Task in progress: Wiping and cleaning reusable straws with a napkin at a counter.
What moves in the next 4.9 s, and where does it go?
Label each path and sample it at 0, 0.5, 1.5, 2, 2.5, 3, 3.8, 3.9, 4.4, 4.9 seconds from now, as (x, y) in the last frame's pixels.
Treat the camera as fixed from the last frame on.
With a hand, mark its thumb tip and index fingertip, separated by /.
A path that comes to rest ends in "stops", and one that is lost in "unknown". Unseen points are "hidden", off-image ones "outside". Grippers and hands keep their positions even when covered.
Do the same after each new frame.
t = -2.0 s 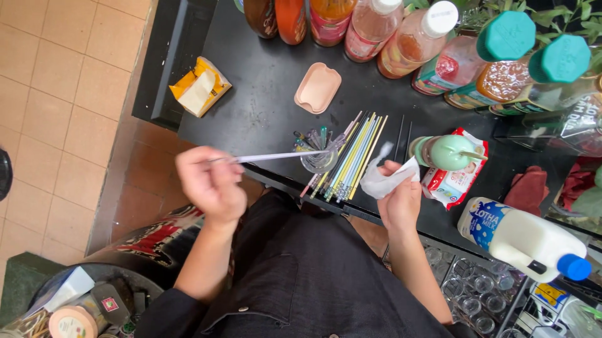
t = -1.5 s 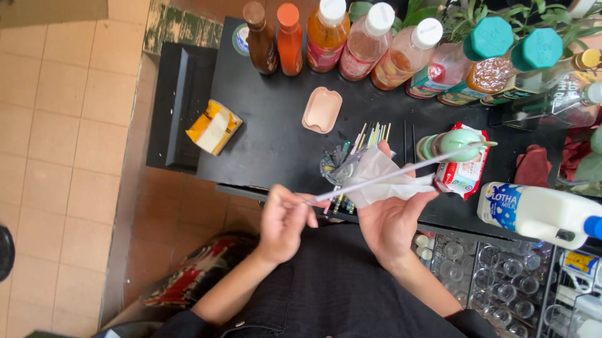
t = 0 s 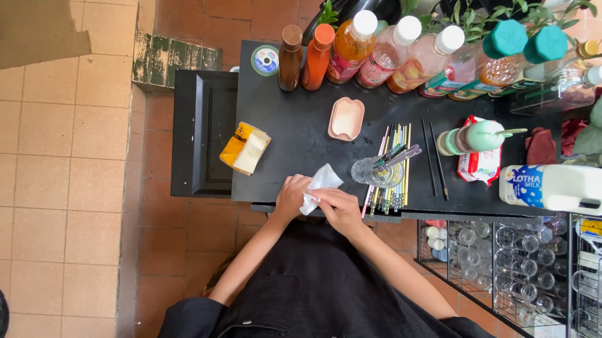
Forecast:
white napkin: (321, 185) (325, 180) (340, 181) (349, 178) (332, 181) (334, 198) (337, 188) (336, 192) (342, 180) (346, 180)
right hand: (316, 200)/(312, 193) (321, 192)/(315, 184) (330, 194)/(327, 188) (340, 189)/(339, 183) (325, 195)/(324, 188) (336, 204)/(333, 198) (332, 193)/(326, 185) (327, 199)/(321, 189) (326, 190)/(324, 181) (329, 191)/(328, 184)

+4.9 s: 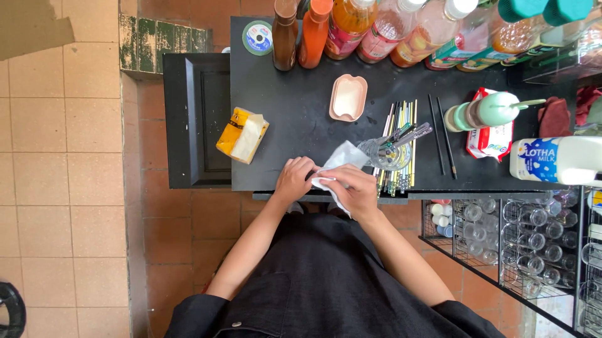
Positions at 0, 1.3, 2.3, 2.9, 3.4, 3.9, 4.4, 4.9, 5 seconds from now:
white napkin: (340, 167) (325, 182) (330, 170) (335, 168) (325, 168) (329, 162) (330, 166) (400, 205) (444, 217)
lavender straw: hidden hidden hidden hidden hidden hidden hidden (326, 202) (346, 219)
left hand: (317, 174)/(314, 172) (314, 176)/(312, 174) (312, 174)/(316, 170) (314, 171)/(318, 167) (310, 173)/(311, 173) (307, 175)/(314, 171) (314, 172)/(317, 167) (321, 184)/(324, 184) (334, 203)/(340, 202)
right hand: (323, 179)/(322, 172) (318, 191)/(314, 184) (321, 179)/(319, 171) (323, 184)/(323, 174) (319, 178)/(315, 169) (318, 178)/(316, 169) (320, 180)/(317, 172) (422, 220)/(406, 213) (466, 226)/(453, 219)

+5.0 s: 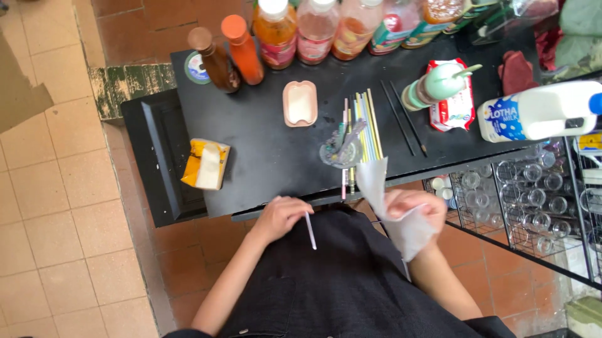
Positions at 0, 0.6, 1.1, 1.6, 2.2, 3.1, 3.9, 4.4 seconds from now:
white napkin: (393, 208) (492, 167) (494, 159) (482, 159) (461, 161) (411, 169) (471, 162) (363, 173)
lavender straw: (309, 229) (393, 132) (414, 111) (421, 107) (424, 118) stops
pale blue straw: hidden hidden hidden hidden hidden (345, 159) (412, 177) (391, 148)
thin black straw: (397, 117) (397, 117) (404, 115) (410, 114) hidden hidden hidden hidden
left hand: (303, 215)/(309, 212) (405, 172)/(399, 172) (418, 142)/(404, 123) (419, 128)/(415, 107) (383, 172)/(370, 170) (293, 215)/(287, 216) (372, 200)/(377, 197) (345, 204)/(349, 200)
right hand: (414, 213)/(402, 209) (520, 151)/(509, 142) (517, 141)/(502, 135) (502, 143)/(488, 138) (462, 134)/(463, 138) (427, 142)/(409, 132) (537, 118)/(483, 152) (348, 186)/(367, 172)

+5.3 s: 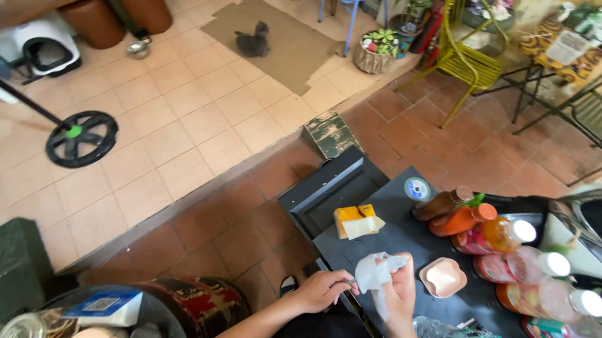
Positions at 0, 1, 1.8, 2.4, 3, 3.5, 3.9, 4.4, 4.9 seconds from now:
white napkin: (376, 275) (387, 290) (381, 311) (388, 303) (394, 313) (389, 308) (401, 325) (399, 306) (396, 302)
pale blue straw: (355, 283) hidden hidden hidden hidden hidden (376, 304) hidden hidden
left hand: (349, 284)/(355, 286) (364, 307)/(366, 311) (365, 299)/(369, 297) (367, 300)/(371, 295) (367, 298)/(371, 296) (366, 298)/(370, 297) (365, 302)/(369, 298) (366, 301)/(365, 294) (365, 299)/(365, 291)
right hand: (383, 271)/(395, 259) (392, 307)/(387, 294) (370, 319)/(373, 310) (376, 310)/(381, 300) (380, 317)/(384, 307) (379, 320)/(380, 303) (386, 327)/(389, 315) (386, 312)/(389, 299) (380, 303)/(385, 291)

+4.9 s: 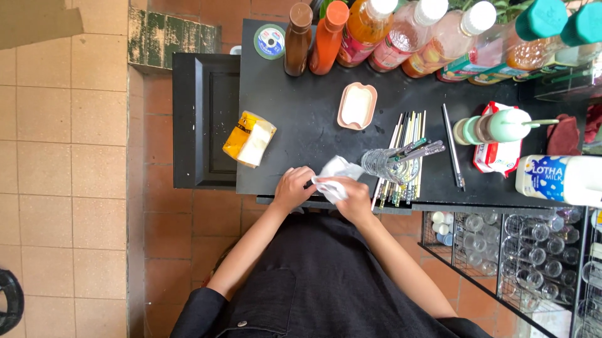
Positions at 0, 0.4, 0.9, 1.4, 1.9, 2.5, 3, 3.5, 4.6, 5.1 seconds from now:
white napkin: (336, 178) (329, 177) (329, 172) (332, 182) (316, 168) (329, 174) (328, 174) (329, 179) (321, 171) (334, 174)

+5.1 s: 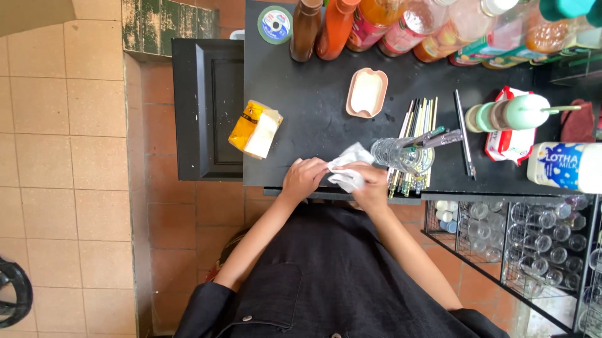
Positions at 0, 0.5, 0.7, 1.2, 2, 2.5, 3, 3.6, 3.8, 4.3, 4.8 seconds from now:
white napkin: (349, 167) (354, 178) (357, 180) (340, 177) (349, 215) (341, 184) (344, 191) (352, 203) (344, 189) (341, 175) (353, 200)
pale blue straw: hidden hidden hidden hidden (334, 185) (341, 208) (339, 196) (335, 181) (332, 176) (349, 198) (335, 182)
right hand: (338, 179)/(338, 168) (344, 194)/(343, 181) (341, 194)/(342, 182) (344, 189)/(332, 179) (342, 222)/(342, 214) (342, 193)/(332, 186) (338, 196)/(335, 186) (337, 211)/(341, 204) (335, 199)/(335, 193) (337, 184)/(333, 176) (341, 211)/(343, 203)

